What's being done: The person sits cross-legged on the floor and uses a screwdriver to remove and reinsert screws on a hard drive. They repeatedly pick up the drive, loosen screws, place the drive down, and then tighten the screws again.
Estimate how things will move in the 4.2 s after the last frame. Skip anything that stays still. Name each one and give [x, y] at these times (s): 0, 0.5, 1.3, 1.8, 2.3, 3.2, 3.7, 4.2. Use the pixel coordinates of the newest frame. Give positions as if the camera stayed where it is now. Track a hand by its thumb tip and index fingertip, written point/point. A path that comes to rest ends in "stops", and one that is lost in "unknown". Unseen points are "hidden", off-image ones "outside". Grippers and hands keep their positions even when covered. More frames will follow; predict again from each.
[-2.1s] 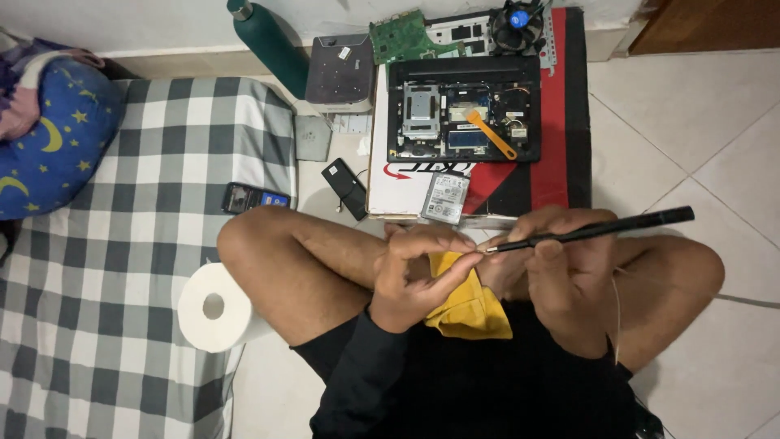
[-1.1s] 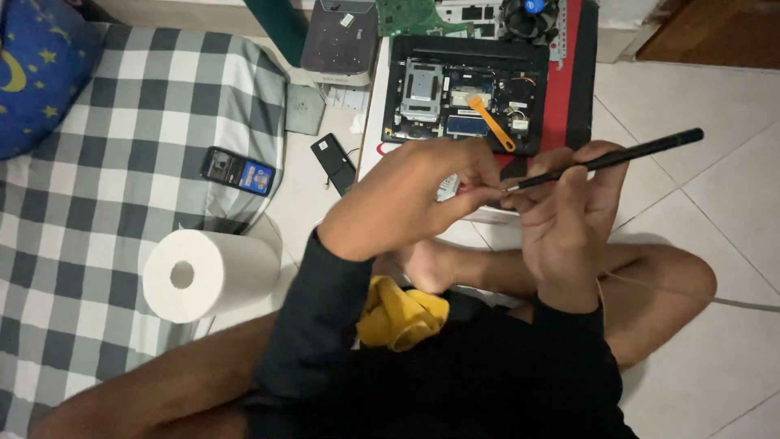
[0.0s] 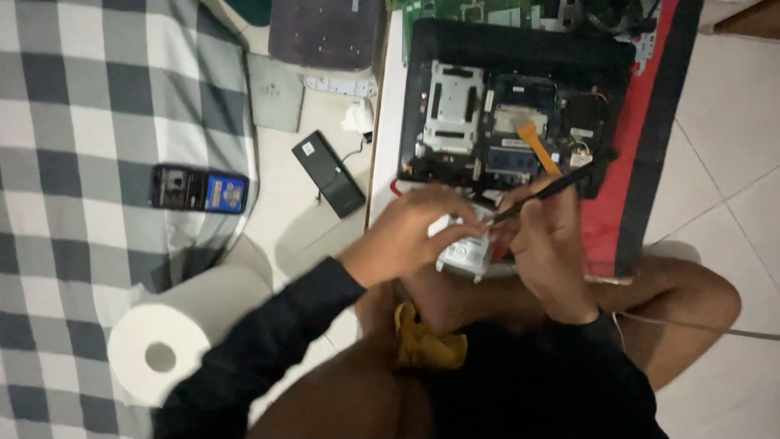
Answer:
black screwdriver: [551, 190] [517, 193] [495, 209] [483, 223] [487, 212] [511, 201] [521, 195] [521, 194]
tiny silver screw: [484, 224] [467, 219] [459, 212] [458, 217] [461, 214] [467, 209] stops
left hand: [476, 232]/[477, 227] [442, 218]/[442, 208] [459, 246]/[453, 208] [460, 246]/[453, 209] [460, 248]/[452, 212] [462, 248]/[461, 211] [465, 247]/[464, 219] [468, 245]/[458, 220]
right hand: [538, 198]/[538, 190] [494, 204]/[496, 201] [472, 210]/[475, 212] [462, 219]/[467, 221] [469, 211]/[470, 212] [487, 206]/[490, 204] [497, 199]/[502, 195] [496, 198]/[500, 195]

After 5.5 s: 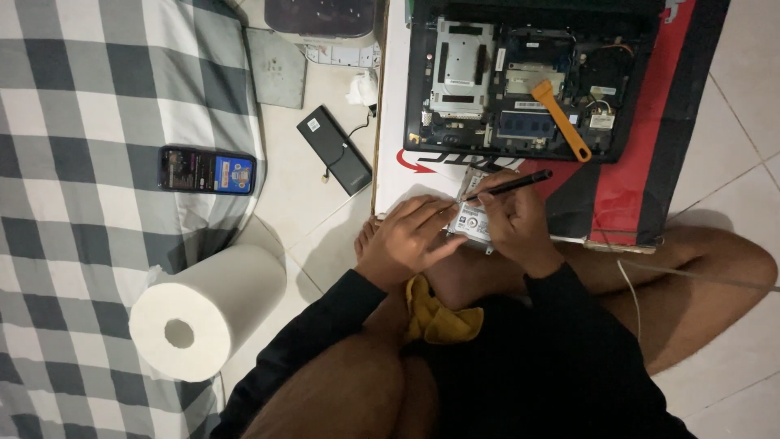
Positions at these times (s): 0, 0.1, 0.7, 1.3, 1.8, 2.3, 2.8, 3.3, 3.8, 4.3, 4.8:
black screwdriver: [507, 187] [506, 187] [499, 192] [471, 194] [491, 193] [493, 189] [493, 195] hidden hidden hidden [493, 195]
silver hard drive: [479, 210] [479, 210] [479, 210] [479, 210] [479, 210] [479, 210] [479, 210] [479, 210] [479, 210] [481, 226] [480, 223]
left hand: [467, 241]/[460, 207] [466, 242]/[460, 207] [467, 242]/[460, 209] [469, 214]/[478, 175] [493, 195]/[506, 182] [481, 188]/[496, 178] [486, 192]/[501, 182] [485, 191]/[496, 181] [488, 203]/[497, 190] [490, 211]/[498, 198] [481, 206]/[491, 194]
right hand: [482, 194]/[485, 189] [484, 192]/[485, 189] [475, 194]/[476, 194] [464, 197]/[458, 200] [478, 194]/[473, 202] [468, 193]/[468, 183] [469, 198]/[464, 197] [473, 196]/[470, 206] [482, 195]/[477, 199] [473, 197]/[471, 200] [479, 195]/[480, 187]

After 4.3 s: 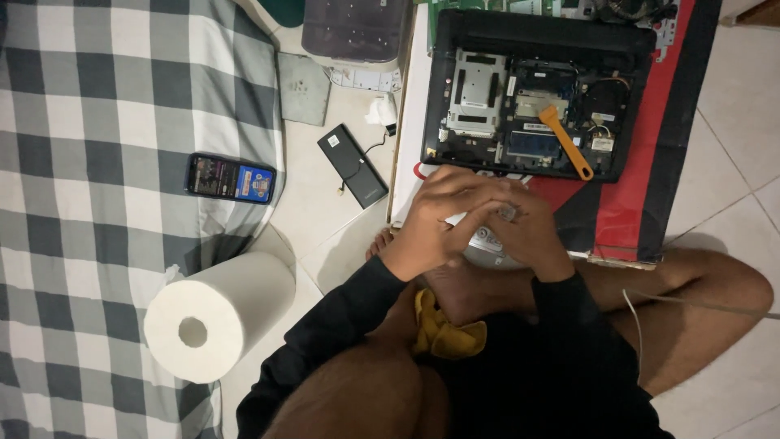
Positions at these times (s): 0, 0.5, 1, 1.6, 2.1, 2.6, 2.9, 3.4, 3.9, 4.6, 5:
black screwdriver: hidden [502, 198] hidden hidden [500, 209] [528, 193] [505, 203] [508, 201] [506, 229] [534, 232] [544, 234]
silver hard drive: [489, 233] [488, 231] [485, 231] [487, 227] [481, 228] [476, 216] stops
left hand: [500, 206]/[508, 193] [492, 203]/[501, 190] [492, 202]/[501, 189] [493, 201]/[502, 188] [489, 215]/[498, 199] [357, 72]/[360, 55] [353, 55]/[352, 42] [355, 45]/[359, 47] [413, 193]/[418, 184] [442, 205]/[451, 198] [452, 210]/[460, 207]
right hand: [482, 205]/[480, 207] [487, 203]/[488, 195] [473, 208]/[478, 205] [490, 207]/[478, 209] [493, 208]/[482, 211] [524, 196]/[519, 184] [505, 198]/[497, 190] [511, 197]/[504, 192] [502, 238]/[499, 229] [522, 234]/[530, 221] [534, 234]/[539, 222]

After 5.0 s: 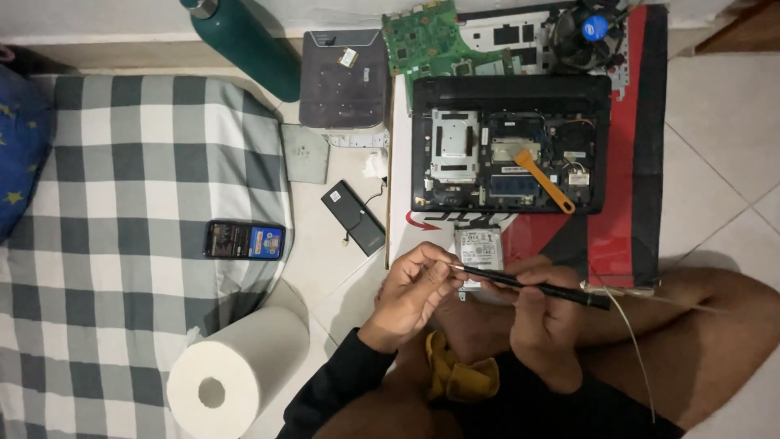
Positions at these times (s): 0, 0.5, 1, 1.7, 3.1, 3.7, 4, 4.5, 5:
black screwdriver: [533, 287] [533, 270] [561, 242] [566, 259] [529, 233] [517, 233] [501, 224] [484, 223] [480, 222]
tiny silver screw: [452, 266] [456, 267] [482, 255] [497, 267] [467, 249] [466, 251] [462, 248] [456, 243] [456, 245]
left hand: [443, 268]/[451, 265] [447, 271]/[450, 269] [480, 263]/[476, 256] [491, 270]/[486, 268] [464, 256]/[456, 251] [463, 259]/[453, 252] [458, 258]/[449, 248] [454, 266]/[449, 247] [456, 270]/[450, 251]
right hand: [523, 288]/[527, 276] [502, 270]/[507, 267] [531, 241]/[522, 246] [549, 256]/[535, 257] [500, 246]/[493, 241] [501, 248]/[489, 245] [487, 239]/[481, 233] [472, 235]/[468, 234] [472, 236]/[466, 239]

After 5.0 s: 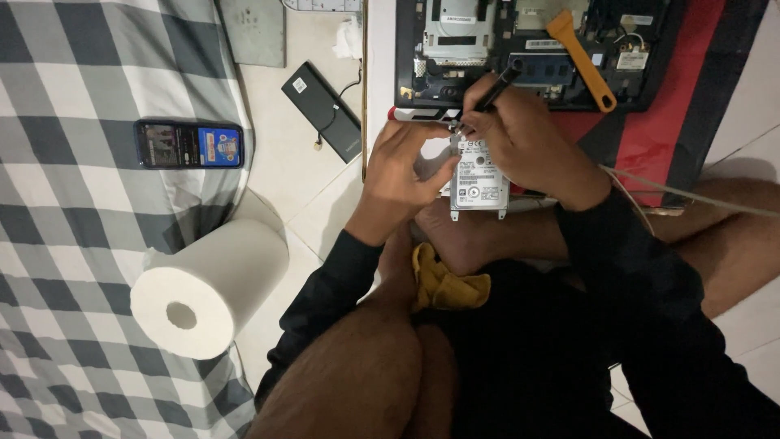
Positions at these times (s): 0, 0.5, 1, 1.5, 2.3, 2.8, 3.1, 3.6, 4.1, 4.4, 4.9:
black screwdriver: [490, 95] [482, 94] [466, 106] [468, 102] [461, 109] [474, 122] [471, 123] [473, 124] [463, 120] hidden hidden
left hand: [453, 162]/[446, 137] [455, 162]/[447, 138] [455, 161]/[445, 137] [458, 162]/[454, 131] [468, 105]/[470, 74] [473, 122]/[472, 93] [471, 123]/[470, 94] [470, 121]/[469, 95] [458, 113]/[463, 92] [468, 122]/[458, 104] [466, 117]/[446, 118]
right hand: [477, 116]/[469, 120] [469, 118]/[465, 121] [455, 127]/[458, 128] [458, 121]/[460, 123] [456, 136]/[451, 121] [470, 139]/[455, 128] [463, 143]/[451, 122] [457, 141]/[449, 125] [458, 129]/[448, 129] [469, 129]/[454, 140] [460, 136]/[454, 143]

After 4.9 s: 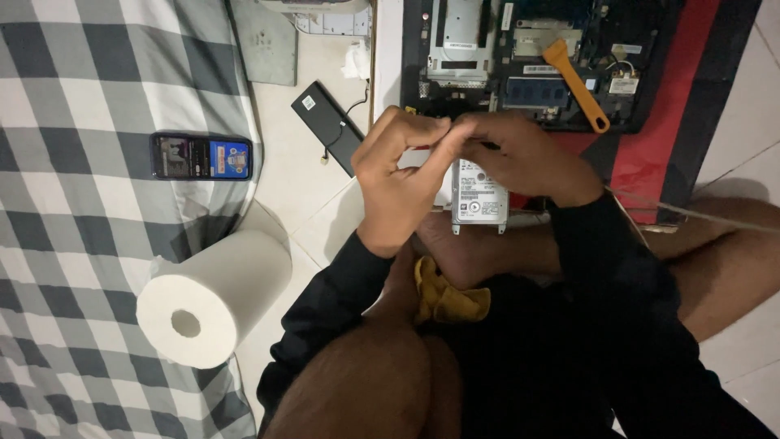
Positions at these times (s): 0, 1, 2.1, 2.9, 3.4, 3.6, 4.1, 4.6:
black screwdriver: hidden [471, 128] hidden hidden hidden hidden hidden [504, 129]
left hand: [469, 127]/[451, 128] [467, 128]/[477, 102] [472, 136]/[498, 117] [478, 125]/[506, 123] [483, 126]/[506, 108] [483, 122]/[510, 104] [481, 123]/[507, 105] [483, 125]/[513, 112]
right hand: [460, 147]/[455, 154] [451, 149]/[446, 128] [460, 141]/[459, 134] [465, 144]/[460, 137] [476, 147]/[457, 138] [463, 138]/[471, 135] [476, 135]/[467, 137] [485, 136]/[469, 141]

